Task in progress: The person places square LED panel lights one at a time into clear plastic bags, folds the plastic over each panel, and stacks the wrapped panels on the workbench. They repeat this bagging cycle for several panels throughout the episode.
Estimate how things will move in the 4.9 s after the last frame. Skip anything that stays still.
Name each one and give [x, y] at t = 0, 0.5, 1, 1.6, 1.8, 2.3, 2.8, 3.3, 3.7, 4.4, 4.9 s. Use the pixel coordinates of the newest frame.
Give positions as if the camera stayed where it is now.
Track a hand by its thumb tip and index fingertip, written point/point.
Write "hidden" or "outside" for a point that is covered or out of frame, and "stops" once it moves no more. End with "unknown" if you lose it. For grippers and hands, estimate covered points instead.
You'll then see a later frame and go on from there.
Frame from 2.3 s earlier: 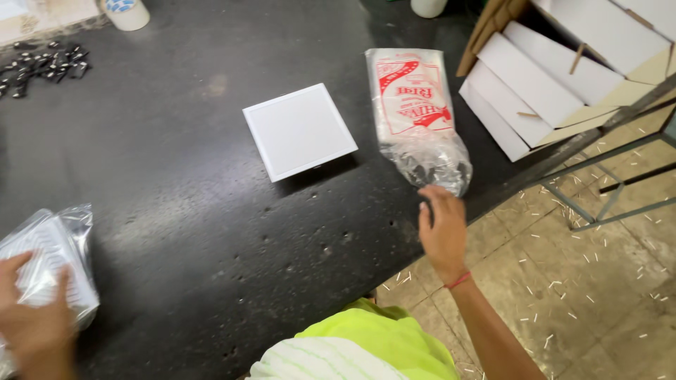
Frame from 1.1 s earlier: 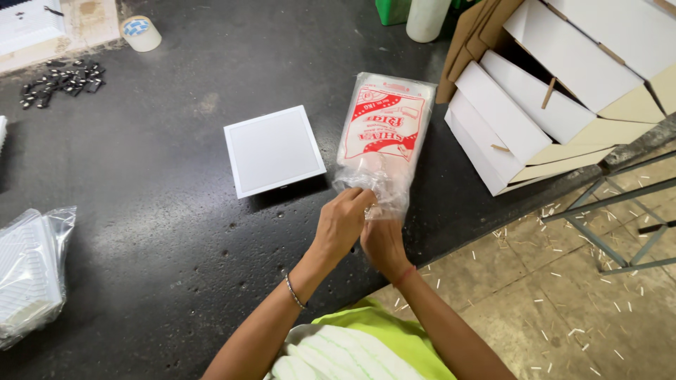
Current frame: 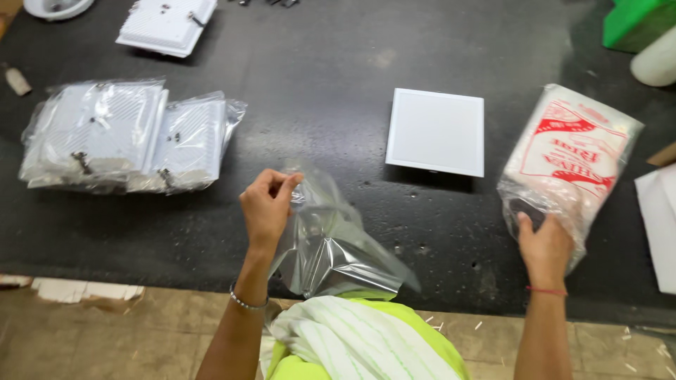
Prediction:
clear plastic bag: [333, 241] [356, 240] [332, 241] [460, 226] [460, 226] [460, 226] [460, 226] [460, 226] [460, 226] [460, 226] [367, 239]
clear plastic bag: hidden hidden hidden [507, 275] [515, 233] hidden hidden hidden hidden hidden hidden
left hand: [298, 173]/[292, 184] [339, 181]/[327, 204] [243, 165]/[262, 183] [492, 214]/[487, 182] [516, 198]/[518, 190] [509, 219]/[514, 204] [519, 212]/[538, 195] [531, 200]/[550, 193] [528, 206]/[540, 197] [479, 162]/[468, 140] [292, 139]/[282, 133]
right hand: [519, 214]/[541, 217] [340, 258]/[351, 214] [407, 240]/[411, 233] [517, 261]/[538, 248] [500, 225]/[519, 208] [524, 179]/[534, 167] [513, 187]/[517, 178] [509, 200]/[510, 192] [513, 212]/[513, 199] [505, 227]/[515, 212] [427, 187]/[423, 184]

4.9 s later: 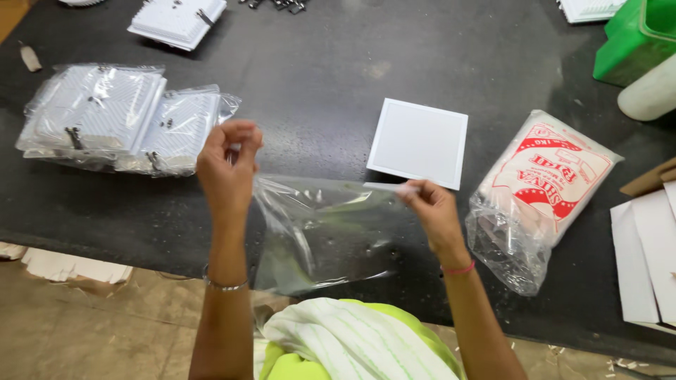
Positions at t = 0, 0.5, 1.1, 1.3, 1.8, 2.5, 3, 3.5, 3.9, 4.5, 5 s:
white square LED panel: [419, 142] [419, 142] [419, 142] [419, 142] [419, 142] [419, 142] [419, 142] [451, 114] [424, 232] [400, 235] [393, 236]
clear plastic bag: [322, 232] [254, 226] [226, 214] [226, 207] [218, 209] [215, 53] [269, 159] [285, 170] [274, 168] [265, 173] [256, 160]
left hand: [263, 132]/[256, 125] [255, 141]/[250, 134] [194, 147]/[197, 147] [186, 141]/[198, 161] [199, 138]/[192, 168] [188, 148]/[213, 102] [270, 213]/[285, 193] [303, 211]/[321, 182] [327, 229]/[340, 184] [334, 248]/[320, 177] [322, 240]/[317, 175]
right hand: [397, 194]/[395, 190] [328, 164]/[330, 154] [325, 158]/[322, 161] [318, 152]/[316, 161] [320, 157]/[322, 168] [321, 98]/[305, 84] [391, 182]/[391, 158] [484, 117]/[483, 112] [479, 208]/[470, 199] [442, 201]/[432, 197] [429, 202]/[420, 199]

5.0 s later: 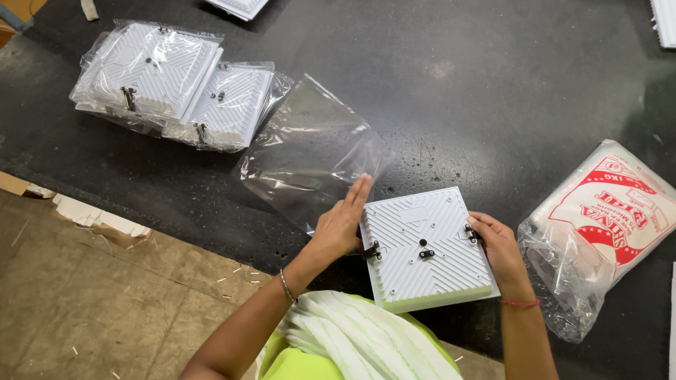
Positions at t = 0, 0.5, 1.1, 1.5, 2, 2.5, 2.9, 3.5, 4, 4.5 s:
white square LED panel: [427, 248] [428, 236] [429, 236] [406, 207] [390, 218] [355, 228] [380, 203] [372, 187] [356, 161] [353, 156]
clear plastic bag: [309, 153] [291, 195] [297, 191] [290, 216] [291, 223] [303, 217] [338, 195] [369, 187] [362, 176] [363, 174]
left hand: [358, 242]/[366, 176] [348, 221]/[361, 188] [359, 226]/[365, 179] [343, 248]/[355, 198] [347, 239]/[357, 192] [362, 241]/[380, 198] [372, 245]/[406, 205] [389, 253]/[435, 232] [311, 230]/[318, 180] [349, 189]/[357, 181]
right hand: [474, 221]/[463, 216] [484, 222]/[476, 216] [479, 207]/[468, 203] [456, 188]/[448, 184] [435, 198]/[427, 193] [407, 222]/[399, 215] [424, 220]/[420, 213] [422, 210]/[416, 200] [394, 184]/[397, 178] [402, 182]/[399, 172]

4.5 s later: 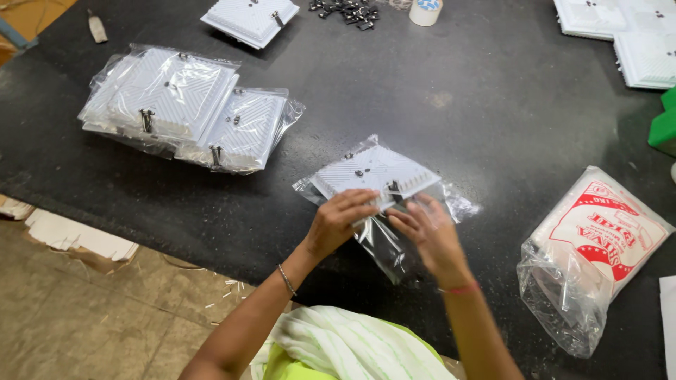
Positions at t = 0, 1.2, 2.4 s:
white square LED panel: [372, 182] [397, 284] [397, 288]
clear plastic bag: [380, 198] [395, 275] [394, 281]
left hand: [367, 214]/[376, 206] [396, 215]/[385, 209] [392, 223]/[396, 222]
right hand: [418, 207]/[412, 197] [408, 253]/[395, 244] [413, 245]/[402, 245]

